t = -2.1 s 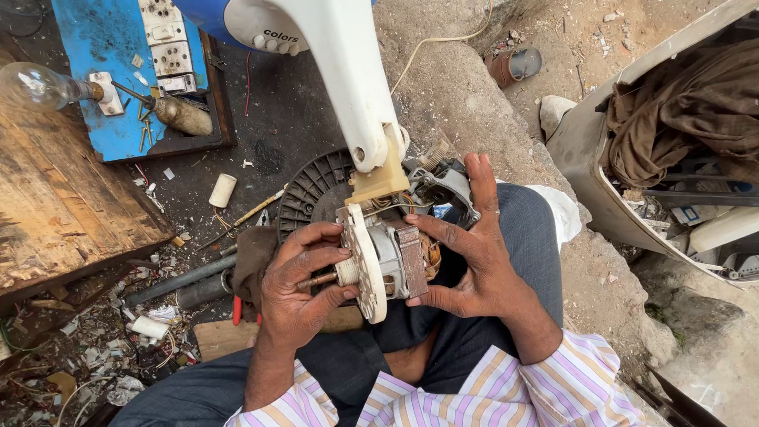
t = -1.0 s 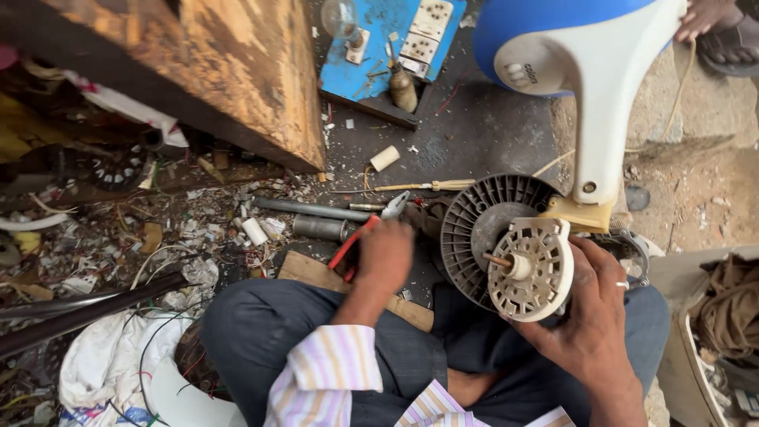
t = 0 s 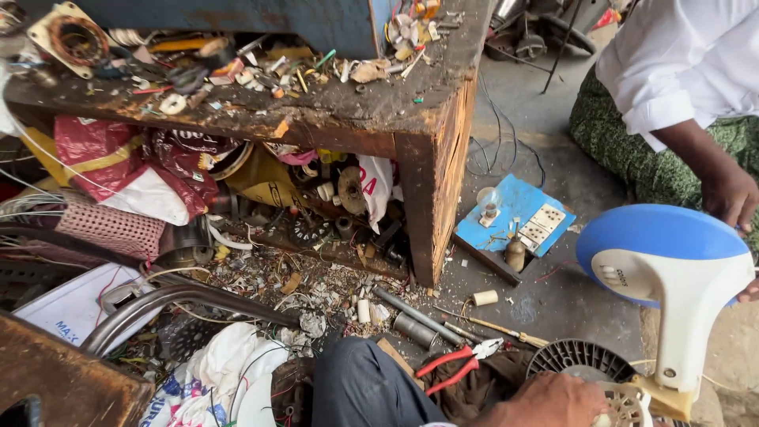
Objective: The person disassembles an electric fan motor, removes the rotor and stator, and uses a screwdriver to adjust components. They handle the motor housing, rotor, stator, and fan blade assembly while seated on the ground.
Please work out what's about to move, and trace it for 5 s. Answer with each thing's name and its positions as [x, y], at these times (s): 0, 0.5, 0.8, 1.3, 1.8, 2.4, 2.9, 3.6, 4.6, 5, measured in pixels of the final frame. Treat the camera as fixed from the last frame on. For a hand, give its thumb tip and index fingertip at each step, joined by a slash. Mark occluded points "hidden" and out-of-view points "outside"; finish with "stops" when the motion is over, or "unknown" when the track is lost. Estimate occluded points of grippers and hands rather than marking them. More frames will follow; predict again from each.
electric fan with exposed motor: [621, 407] [619, 407] hidden hidden hidden [594, 406] [609, 400] stops
left hand: [599, 419]/[579, 413] [599, 415]/[587, 407] [601, 416]/[586, 411] [584, 391]/[580, 387] [395, 181]/[393, 167] [544, 246]/[548, 231] [583, 386]/[592, 377] [482, 306]/[483, 301] [354, 252]/[341, 254] [465, 305]/[463, 302]
right hand: [563, 397]/[606, 354] [530, 395]/[564, 349] [512, 384]/[544, 339] [514, 381]/[546, 338] [539, 381]/[572, 341] [569, 421]/[621, 395] [586, 412]/[635, 384] [593, 412]/[640, 388] stops

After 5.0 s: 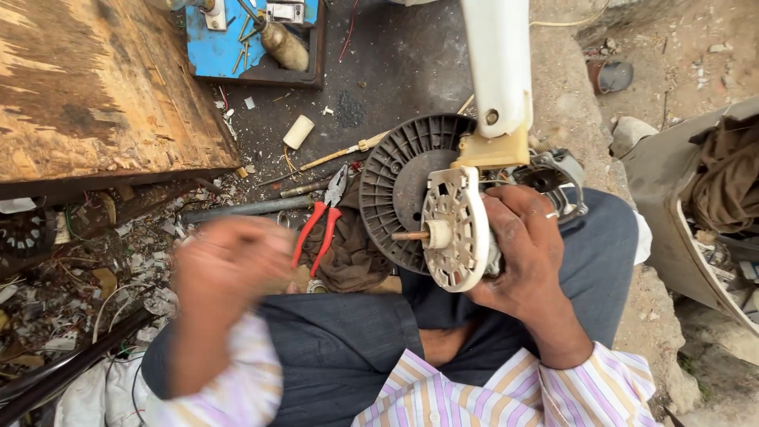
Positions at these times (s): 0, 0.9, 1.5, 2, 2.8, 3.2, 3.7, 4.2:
small piece of sandpaper: hidden [428, 233] [420, 234] [391, 235] [395, 237] [382, 234] [413, 236] [391, 240]
left hand: [271, 234]/[268, 230] [433, 242]/[433, 218] [415, 249]/[415, 236] [417, 246]/[418, 236] [414, 241]/[411, 234] [404, 239]/[402, 233] [410, 252]/[412, 240] [407, 244]/[404, 235]
right hand: [451, 249]/[481, 197] [445, 254]/[483, 192] [446, 254]/[481, 199] [442, 258]/[479, 199] [440, 264]/[482, 204] [440, 264]/[483, 205] [441, 266]/[483, 206] [435, 265]/[479, 208]

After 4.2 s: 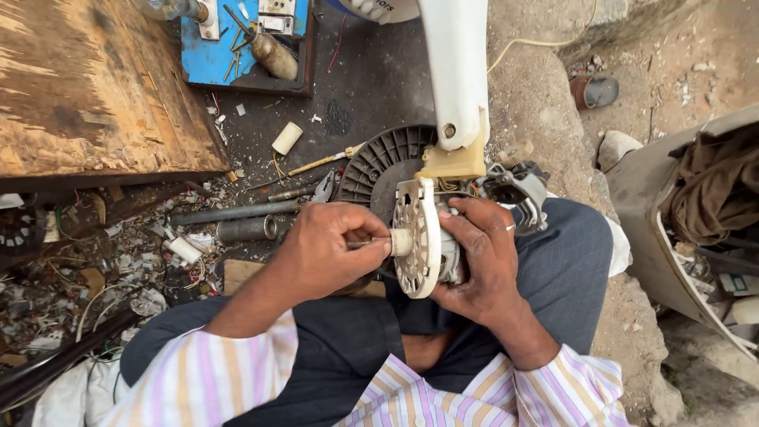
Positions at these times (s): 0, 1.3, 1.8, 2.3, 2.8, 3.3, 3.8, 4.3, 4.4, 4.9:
electric fan with exposed motor: [423, 238] [415, 239] [419, 238] [417, 240] [418, 240] [416, 239] [417, 239] [412, 245] stops
small piece of sandpaper: [365, 242] [360, 245] [351, 247] [360, 249] [360, 249] [361, 249] [374, 243] [362, 249] [354, 244] [351, 250]
left hand: [380, 245]/[378, 237] [372, 250]/[369, 242] [366, 251]/[364, 244] [362, 251]/[362, 242] [376, 246]/[374, 255] [366, 247]/[361, 254] [369, 262]/[368, 247] [367, 252]/[364, 243] stops
right hand: [408, 266]/[445, 210] [403, 272]/[436, 215] stops

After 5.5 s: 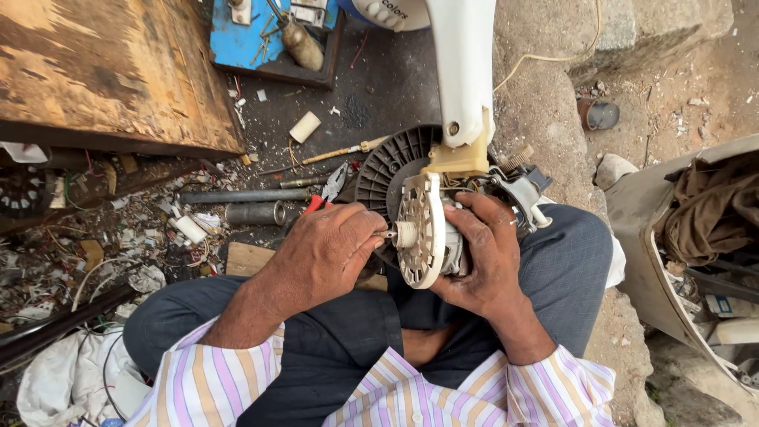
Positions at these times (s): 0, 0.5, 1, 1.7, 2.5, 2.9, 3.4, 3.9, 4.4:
small piece of sandpaper: [382, 234] hidden hidden [367, 236] [363, 232] [362, 236] hidden hidden hidden
left hand: [382, 245]/[380, 227] [388, 243]/[388, 227] [387, 242]/[388, 231] [382, 232]/[375, 230] [371, 238]/[365, 237] [378, 235]/[372, 233] [379, 240]/[379, 225] [379, 240]/[386, 224] [372, 244]/[379, 227]

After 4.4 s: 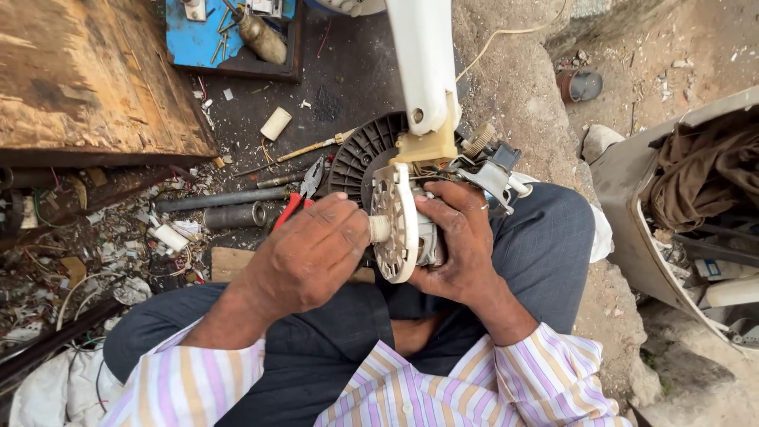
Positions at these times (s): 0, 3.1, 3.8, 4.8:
left hand: [345, 247]/[350, 229] [330, 202]/[322, 195] [334, 225]/[330, 221] [352, 244]/[343, 236]
right hand: [388, 257]/[420, 195] [397, 231]/[403, 202] [390, 256]/[419, 195] [391, 262]/[419, 197]

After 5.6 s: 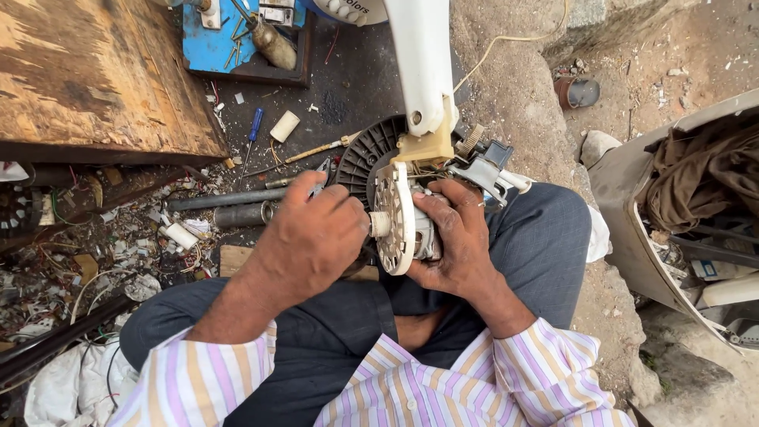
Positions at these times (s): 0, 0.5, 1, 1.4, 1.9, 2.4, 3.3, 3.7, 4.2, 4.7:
left hand: [354, 229]/[355, 222] [356, 223]/[354, 221] [349, 229]/[347, 232] [347, 223]/[345, 216] [340, 238]/[338, 224] [352, 236]/[347, 230] [346, 221]/[342, 241] [348, 226]/[345, 244] [341, 243]/[343, 229] [334, 231]/[340, 215]

